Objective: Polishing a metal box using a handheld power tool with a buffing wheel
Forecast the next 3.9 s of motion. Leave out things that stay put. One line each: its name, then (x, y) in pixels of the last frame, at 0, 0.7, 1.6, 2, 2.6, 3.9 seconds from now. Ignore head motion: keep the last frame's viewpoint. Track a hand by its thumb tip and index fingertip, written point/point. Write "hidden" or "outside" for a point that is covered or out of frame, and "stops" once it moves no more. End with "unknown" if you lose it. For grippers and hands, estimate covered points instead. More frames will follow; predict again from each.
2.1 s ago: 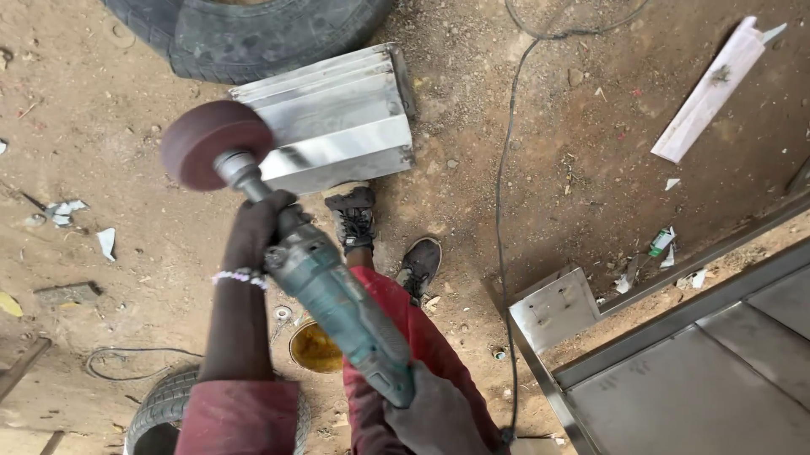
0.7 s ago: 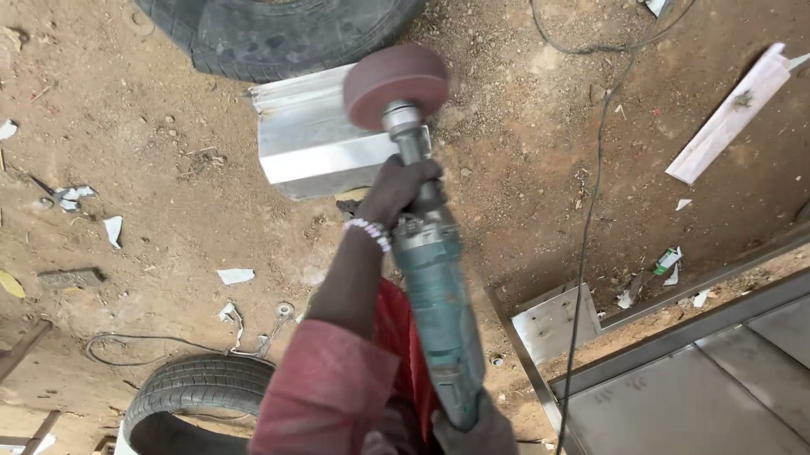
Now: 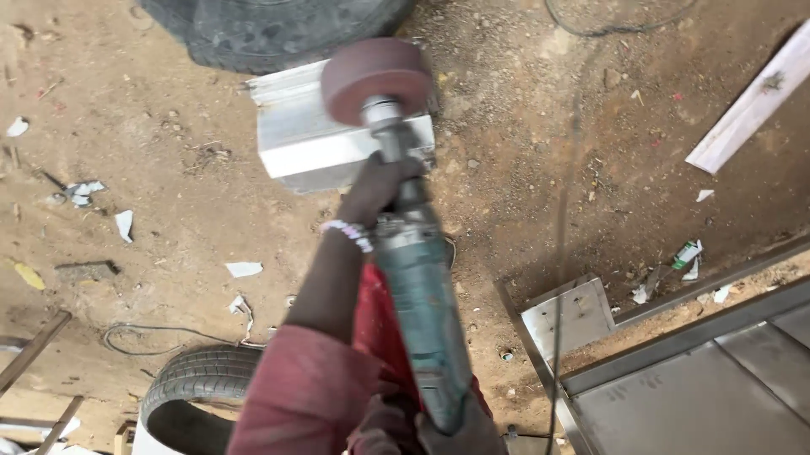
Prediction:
teal power polisher with maroon buffing wheel: (408, 238) (316, 246) (306, 247) (437, 232) (335, 241) (313, 241)
left hand: (415, 166)/(406, 160) (329, 179)/(322, 183) (321, 184)/(316, 187) (449, 166)/(441, 164) (335, 175)/(330, 177) (326, 176)/(323, 180)
right hand: (409, 418)/(450, 392) (369, 418)/(395, 393) (356, 419)/(378, 396) (425, 420)/(459, 396) (368, 420)/(399, 382) (364, 403)/(391, 378)

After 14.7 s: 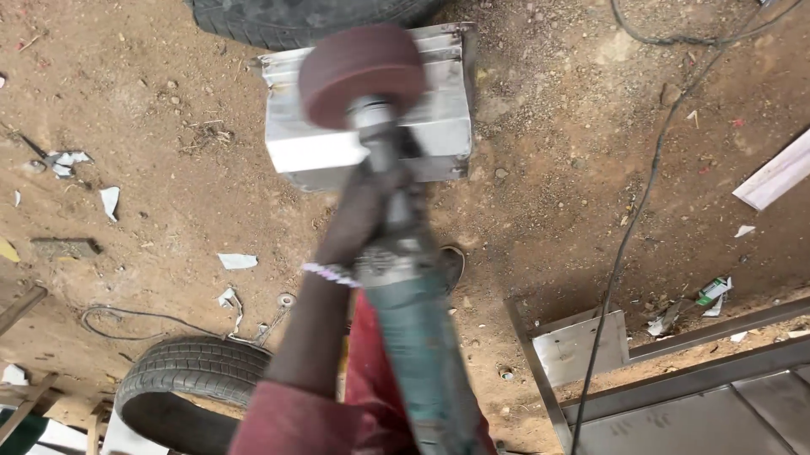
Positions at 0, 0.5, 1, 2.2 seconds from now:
teal power polisher with maroon buffing wheel: (399, 263) (416, 256) (357, 263) (402, 249)
left hand: (423, 177)/(414, 164) (426, 169)/(412, 157) (343, 178)/(337, 177) (338, 188)/(332, 191)

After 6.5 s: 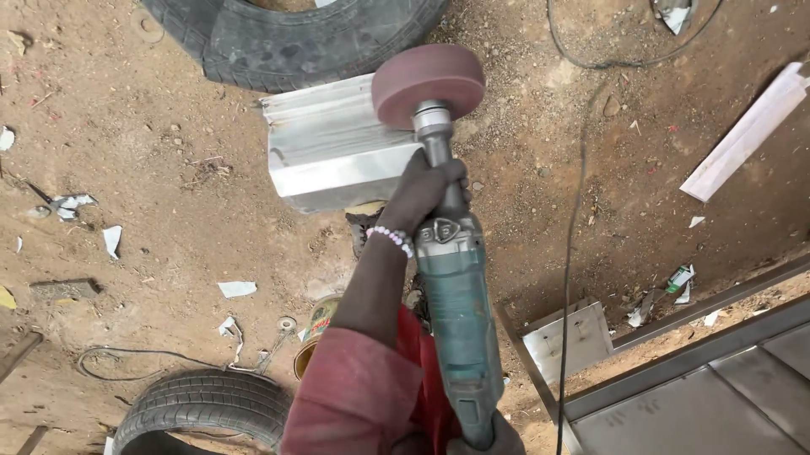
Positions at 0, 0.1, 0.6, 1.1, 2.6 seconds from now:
teal power polisher with maroon buffing wheel: (448, 240) (435, 235) (353, 240) (422, 228) (448, 225)
left hand: (458, 171)/(444, 159) (447, 169)/(434, 159) (368, 170)/(363, 166) (442, 155)/(431, 146) (460, 150)/(450, 143)
right hand: (465, 446)/(472, 435) (442, 439)/(452, 430) (366, 424)/(397, 410) (428, 414)/(443, 410) (454, 420)/(471, 414)

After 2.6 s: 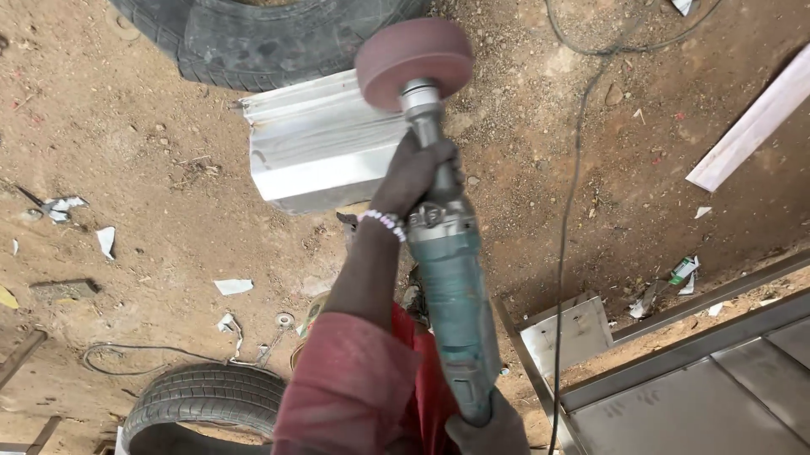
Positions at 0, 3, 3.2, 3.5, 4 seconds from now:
teal power polisher with maroon buffing wheel: (442, 225) (430, 256) (318, 270) (289, 321) (421, 384)
left hand: (452, 149)/(442, 141) (445, 180)/(431, 171) (323, 194)/(320, 197) (267, 251)/(267, 255) (359, 320)/(359, 328)

